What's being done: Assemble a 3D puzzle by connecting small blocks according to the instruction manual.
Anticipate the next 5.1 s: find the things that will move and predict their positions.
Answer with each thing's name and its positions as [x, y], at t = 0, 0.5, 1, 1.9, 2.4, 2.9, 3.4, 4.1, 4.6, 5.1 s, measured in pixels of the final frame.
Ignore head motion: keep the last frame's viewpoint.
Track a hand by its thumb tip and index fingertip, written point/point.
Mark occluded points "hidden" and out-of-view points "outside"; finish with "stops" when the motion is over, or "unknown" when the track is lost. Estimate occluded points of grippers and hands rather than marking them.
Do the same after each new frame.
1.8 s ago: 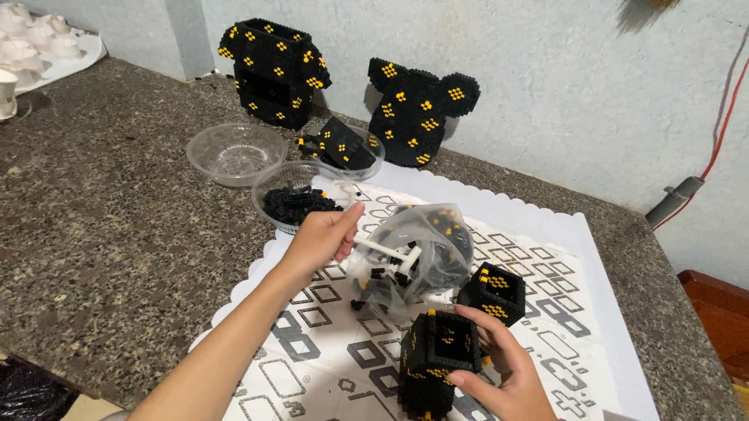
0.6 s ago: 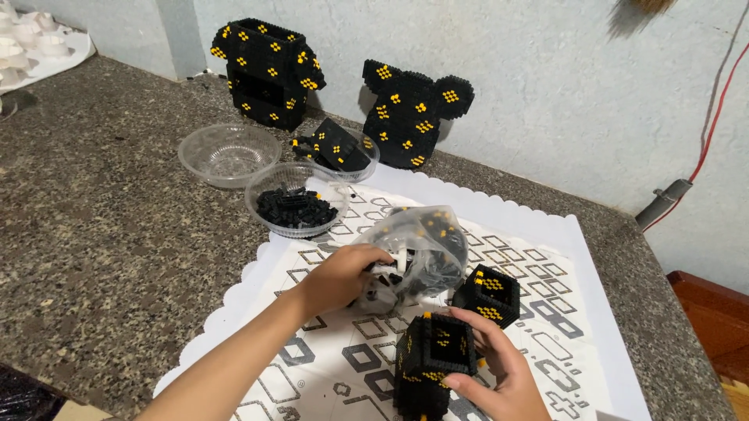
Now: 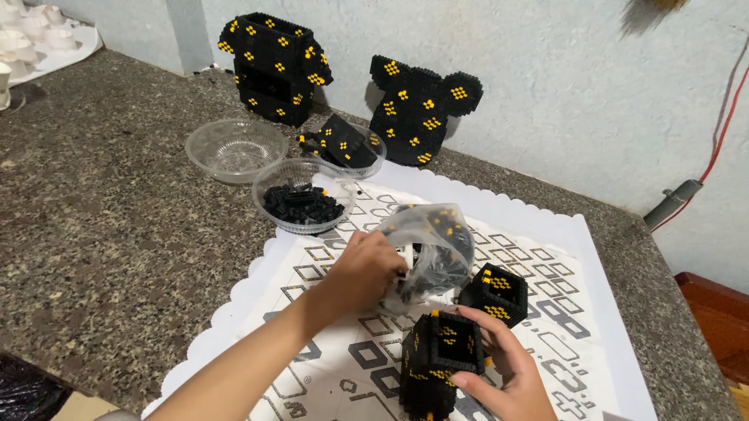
black and yellow block leg with foot: [440, 361] [436, 367] [438, 379] [455, 371] [460, 380] [462, 375] [470, 386] [466, 388] [475, 386] [475, 381]
left hand: [393, 266]/[396, 286] [385, 248]/[394, 244] [370, 219]/[373, 211] [446, 345]/[460, 333] [447, 353]/[456, 345] [453, 352]/[459, 345] [446, 363]/[458, 363] [454, 363]/[456, 364] [438, 382]/[456, 364] [427, 365]/[453, 360]
right hand: [450, 367]/[460, 308] [440, 387]/[458, 310] [440, 414]/[442, 326] [419, 418]/[459, 331] [416, 416]/[461, 342] [421, 412]/[467, 337] [421, 409]/[469, 347] [422, 413]/[469, 349] [429, 400]/[470, 347] [424, 398]/[465, 346]

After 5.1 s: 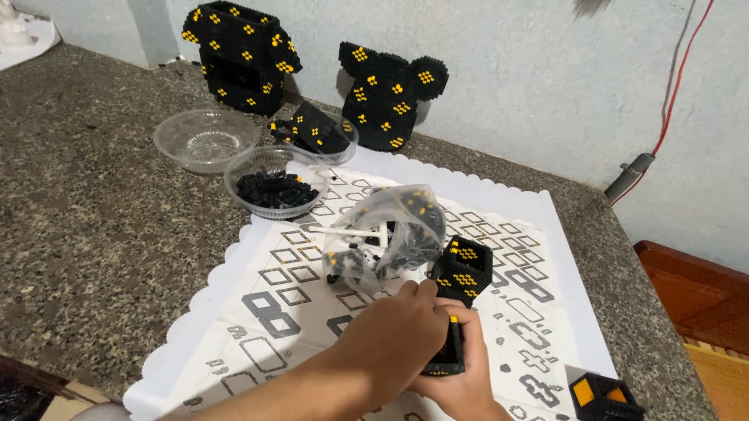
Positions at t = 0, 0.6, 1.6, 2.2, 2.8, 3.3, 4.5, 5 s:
black and yellow block leg with foot: [446, 349] [440, 348] [429, 347] [432, 350] [432, 353] [435, 347] [485, 346] [487, 347]
left hand: [400, 338]/[425, 331] [393, 357]/[420, 323] [410, 325]/[424, 317] [407, 328]/[418, 325] [420, 322]/[424, 320] [430, 318]/[437, 317] [476, 312]/[495, 319] [479, 313]/[492, 321]
right hand: [399, 369]/[436, 317] [389, 379]/[429, 310] [395, 377]/[432, 306] [391, 387]/[432, 310] [388, 376]/[428, 305] [395, 381]/[443, 307] [437, 369]/[500, 304] [438, 359]/[500, 305]

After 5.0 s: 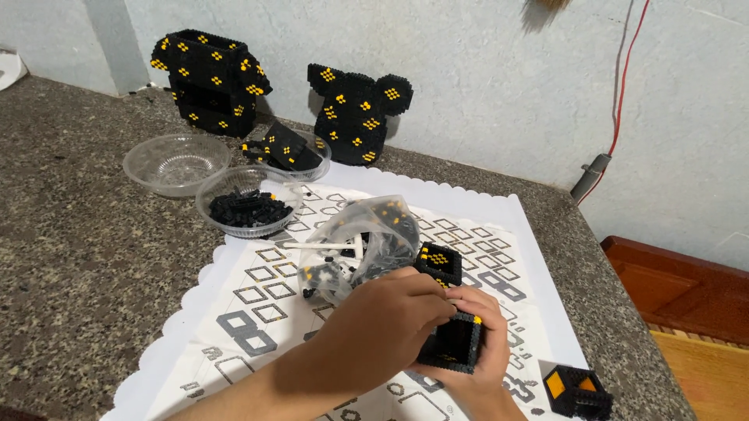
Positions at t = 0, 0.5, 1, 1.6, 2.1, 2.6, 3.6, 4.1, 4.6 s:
black and yellow block leg with foot: [449, 344] [450, 344] [449, 344] [418, 348] [402, 351] [386, 348] stops
small white plastic hammer: [337, 247] [337, 247] [337, 247] [337, 247] [337, 247] [351, 255] [392, 281] [387, 277] [376, 273]
left hand: [437, 311]/[450, 319] [429, 317]/[446, 318] [423, 325]/[431, 325] [385, 341]/[405, 328] [388, 336]/[396, 328] [331, 271]/[368, 272] [329, 303]/[382, 277] [331, 309]/[387, 271] [340, 306]/[373, 263]
right hand: [405, 360]/[459, 303] [407, 352]/[459, 304] [405, 355]/[454, 303] [373, 371]/[414, 307] [364, 373]/[403, 311] [361, 372]/[395, 313] [372, 381]/[403, 287] [371, 384]/[391, 298] [369, 380]/[382, 314]

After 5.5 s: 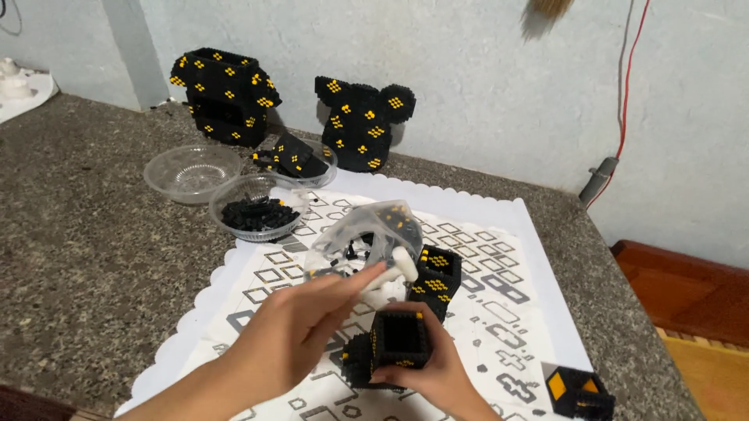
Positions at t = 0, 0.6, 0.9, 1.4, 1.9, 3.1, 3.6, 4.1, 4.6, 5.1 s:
black and yellow block leg with foot: [391, 347] [391, 346] [390, 347] [391, 349] [389, 349] [404, 339] stops
small white plastic hammer: [390, 272] [378, 292] [372, 264] [320, 213] [362, 274] [380, 269] [383, 272] [383, 272] [384, 273] [384, 283]
left hand: [351, 307]/[387, 265] [344, 319]/[372, 288] [339, 297]/[369, 257] [308, 222]/[319, 212] [357, 291]/[369, 317] [384, 277]/[388, 284] [387, 282]/[391, 288] [388, 283]/[391, 291] [391, 284]/[391, 293] [386, 293]/[391, 291]
right hand: [371, 375]/[386, 311] [373, 373]/[389, 315] [372, 372]/[386, 312] [375, 376]/[393, 310] [391, 377]/[408, 288] [399, 338]/[416, 284] stops

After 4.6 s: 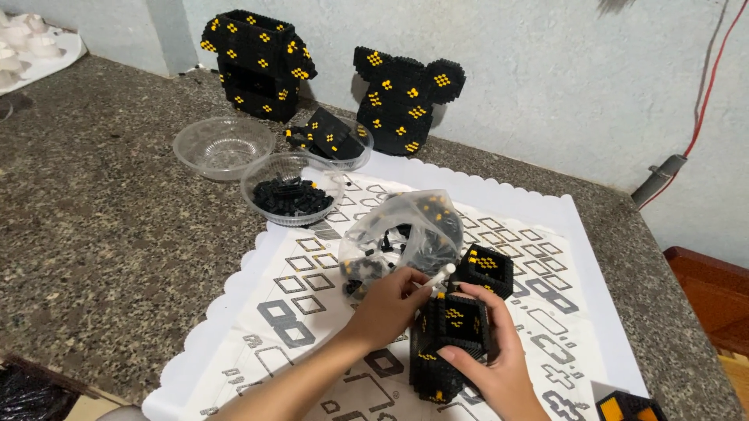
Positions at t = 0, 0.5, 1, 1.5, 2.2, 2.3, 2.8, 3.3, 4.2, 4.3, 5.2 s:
small white plastic hammer: [439, 277] [435, 286] [415, 305] stops
left hand: [435, 284]/[431, 292] [426, 292]/[430, 290] [393, 256]/[403, 256] [348, 262]/[368, 250] [326, 271]/[343, 276] [341, 263]/[341, 280] [343, 281]/[353, 293] [345, 287]/[362, 307] [340, 267]/[371, 266] [359, 259]/[382, 263] [355, 288]/[375, 285]

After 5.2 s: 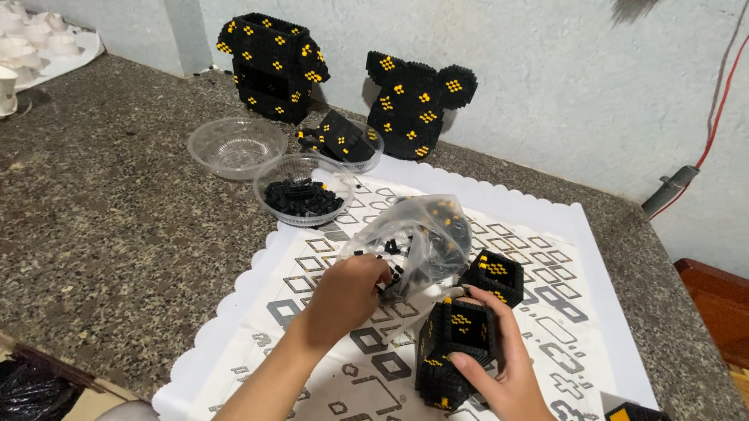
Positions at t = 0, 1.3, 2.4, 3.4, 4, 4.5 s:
left hand: [362, 287]/[382, 285] [401, 284]/[386, 296] [451, 312]/[471, 303] [456, 333]/[459, 327] stops
right hand: [456, 351]/[472, 290] [458, 352]/[471, 292] [431, 378]/[470, 310] [438, 384]/[474, 318] stops

